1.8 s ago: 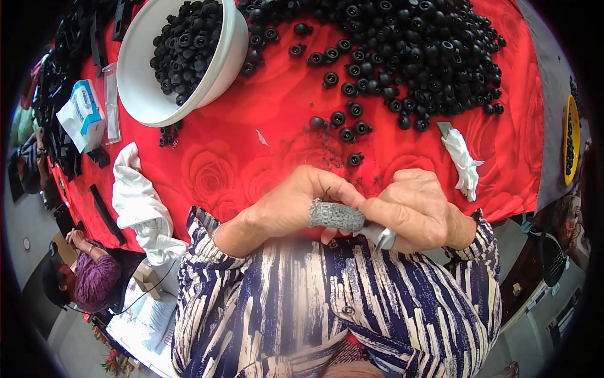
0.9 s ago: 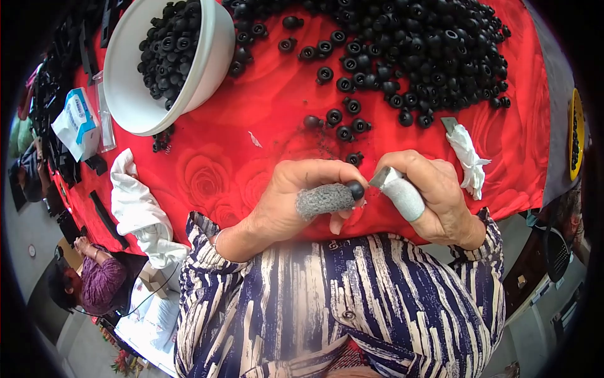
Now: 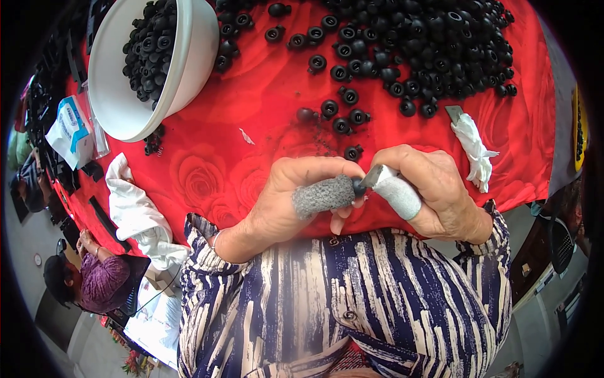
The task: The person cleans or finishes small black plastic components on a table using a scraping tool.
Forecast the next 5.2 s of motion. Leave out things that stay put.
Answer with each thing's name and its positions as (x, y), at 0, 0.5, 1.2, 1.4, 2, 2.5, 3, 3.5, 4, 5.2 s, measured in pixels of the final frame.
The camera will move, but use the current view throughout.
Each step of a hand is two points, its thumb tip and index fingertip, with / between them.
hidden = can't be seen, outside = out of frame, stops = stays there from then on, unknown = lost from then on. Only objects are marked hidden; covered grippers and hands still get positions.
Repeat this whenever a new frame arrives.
scraping blade with white wrapped handle: (377, 176) (377, 179) (401, 199) (379, 201) (389, 163) (378, 166) (377, 174) (375, 186) (373, 187) (368, 169)
small round black plastic component: (358, 186) (360, 190) (348, 166) (353, 168) (354, 168) (360, 178) (361, 185) (360, 200) (359, 201) (350, 167)
left hand: (340, 188)/(364, 170) (349, 194)/(368, 177) (328, 166)/(351, 157) (335, 168)/(354, 154) (335, 169)/(356, 154) (343, 180)/(362, 160) (346, 190)/(366, 173) (349, 190)/(367, 184) (348, 188)/(368, 191) (345, 193)/(350, 153)
right hand: (380, 195)/(377, 170) (379, 199)/(377, 175) (383, 205)/(383, 164) (372, 202)/(364, 157) (388, 180)/(390, 146) (382, 185)/(379, 154) (383, 186)/(379, 163) (383, 198)/(376, 175) (380, 202)/(376, 176) (371, 188)/(369, 161)

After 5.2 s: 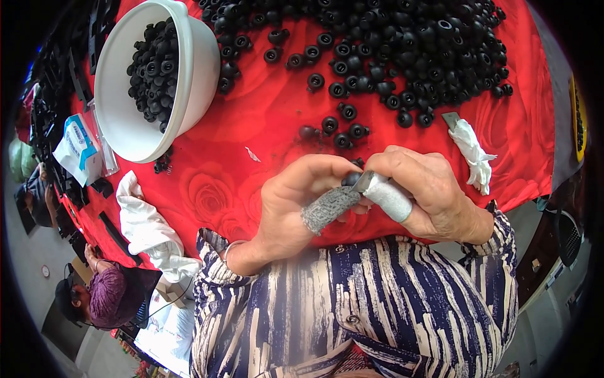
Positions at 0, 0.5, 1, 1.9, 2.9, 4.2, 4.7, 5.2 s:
scraping blade with white wrapped handle: (369, 181) (368, 202) (379, 176) (376, 179) (376, 195) (376, 195) (390, 200) (384, 182)
small round black plastic component: (352, 180) (355, 178) (356, 193) (357, 194) (358, 197) (364, 206) (360, 205) (362, 212)
left hand: (348, 206)/(352, 167) (347, 194)/(353, 167) (359, 211)/(360, 181) (357, 216)/(359, 182) (361, 223)/(363, 191) (360, 226)/(364, 199) (356, 225)/(364, 196) (362, 227)/(363, 196)
right hand: (374, 199)/(370, 174) (365, 206)/(366, 170) (383, 189)/(377, 163) (383, 196)/(374, 171) (384, 206)/(378, 184) (384, 207)/(378, 188) (392, 221)/(385, 199) (369, 219)/(366, 190)

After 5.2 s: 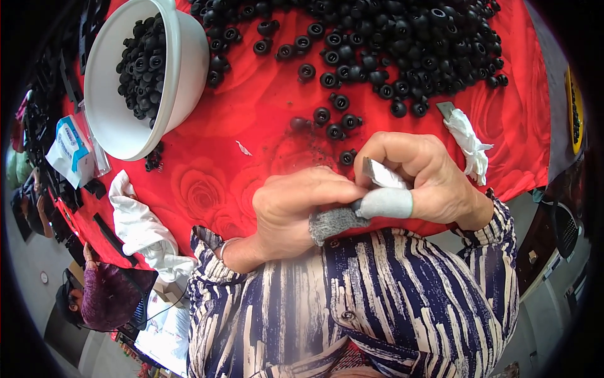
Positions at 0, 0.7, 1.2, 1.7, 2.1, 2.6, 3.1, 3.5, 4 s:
scraping blade with white wrapped handle: (379, 173) (385, 232) (403, 221) (415, 236) (392, 233) (402, 225) (398, 213) stops
small round black plastic component: (358, 204) (350, 187) (347, 183) (352, 188) (353, 192) (350, 198) (268, 175) hidden hidden
small round black plastic component: (298, 124) (298, 124) (298, 124) (298, 124) (298, 124) (298, 124) (298, 124) (298, 124) (333, 162)
left hand: (357, 219)/(358, 188) (352, 205)/(351, 176) (344, 204)/(351, 175) (349, 209)/(353, 176) (349, 209)/(352, 182) (349, 215)/(346, 185) (284, 182)/(259, 161) (215, 108)/(182, 81) (328, 171)/(333, 153)
right hand: (364, 211)/(361, 182) (382, 208)/(356, 188) (381, 210)/(362, 178) (391, 224)/(374, 187) (385, 212)/(355, 183) (388, 197)/(365, 182) (386, 194)/(367, 166) (388, 194)/(373, 168) (376, 192)/(371, 161)

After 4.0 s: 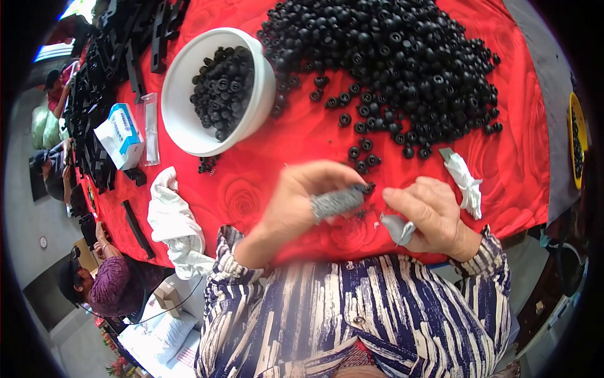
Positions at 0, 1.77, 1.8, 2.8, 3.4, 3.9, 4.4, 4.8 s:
scraping blade with white wrapped handle: (406, 232) (394, 233) (393, 234) (378, 199) (379, 200) (378, 199) (380, 203) (379, 236)
small round black plastic component: (358, 190) hidden hidden (366, 209) (366, 209) (366, 209) (369, 212) (359, 193)
left hand: (353, 195)/(358, 183) (357, 215)/(366, 218) (357, 216)/(367, 220) (355, 216)/(372, 200) (355, 216)/(372, 200) (356, 217)/(371, 200) (359, 220)/(371, 205) (349, 197)/(366, 188)
right hand: (388, 217)/(386, 190) (365, 232)/(361, 208) (365, 234)/(360, 209) (380, 212)/(376, 196) (379, 213)/(376, 198) (378, 214)/(376, 197) (378, 216)/(378, 201) (381, 248)/(374, 237)

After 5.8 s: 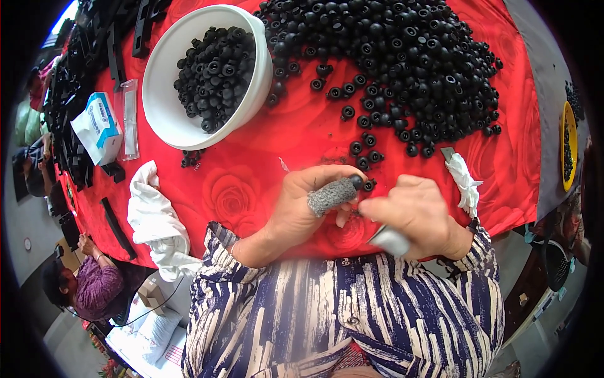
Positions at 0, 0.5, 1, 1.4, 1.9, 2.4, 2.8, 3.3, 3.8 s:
scraping blade with white wrapped handle: (380, 233) (379, 187) (378, 188) (378, 189) (367, 224) (367, 211) (366, 213) (383, 193) (379, 183)
small round black plastic component: (356, 181) (361, 194) (361, 196) (361, 196) (361, 189) (361, 188) (360, 187) (360, 186) (365, 194)
left hand: (345, 185)/(360, 173) (356, 202)/(367, 187) (355, 202)/(367, 188) (355, 204)/(367, 190) (352, 194)/(364, 181) (348, 195)/(364, 183) (345, 189)/(363, 177) (346, 190)/(362, 176) (354, 200)/(368, 183)
right hand: (371, 236)/(366, 209) (380, 201)/(377, 183) (378, 201)/(375, 184) (378, 203)/(376, 186) (373, 227)/(371, 218) (366, 215)/(362, 181) (368, 216)/(363, 180) (377, 204)/(382, 180) (383, 195)/(379, 175)

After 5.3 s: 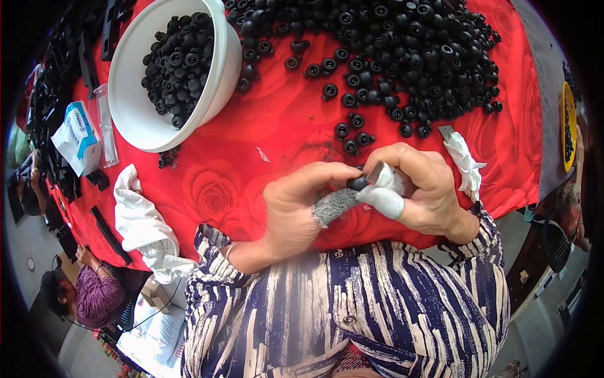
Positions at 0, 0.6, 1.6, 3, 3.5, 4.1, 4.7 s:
scraping blade with white wrapped handle: (382, 175) (375, 216) (394, 179) (390, 211) (358, 212) (409, 203) (412, 194)
small round black plastic component: (357, 182) hidden (360, 195) (350, 185) (351, 182) hidden hidden
left hand: (352, 203)/(356, 171) (352, 199)/(365, 188) (353, 193)/(366, 187) (338, 185)/(353, 175) (340, 185)/(357, 170) (220, 159)/(207, 130) (332, 137)/(326, 120)
right hand: (367, 195)/(368, 169) (370, 207)/(365, 190) (391, 195)/(381, 166) (389, 223)/(381, 203) (352, 214)/(350, 170) (392, 209)/(395, 182) (394, 203)/(402, 174)

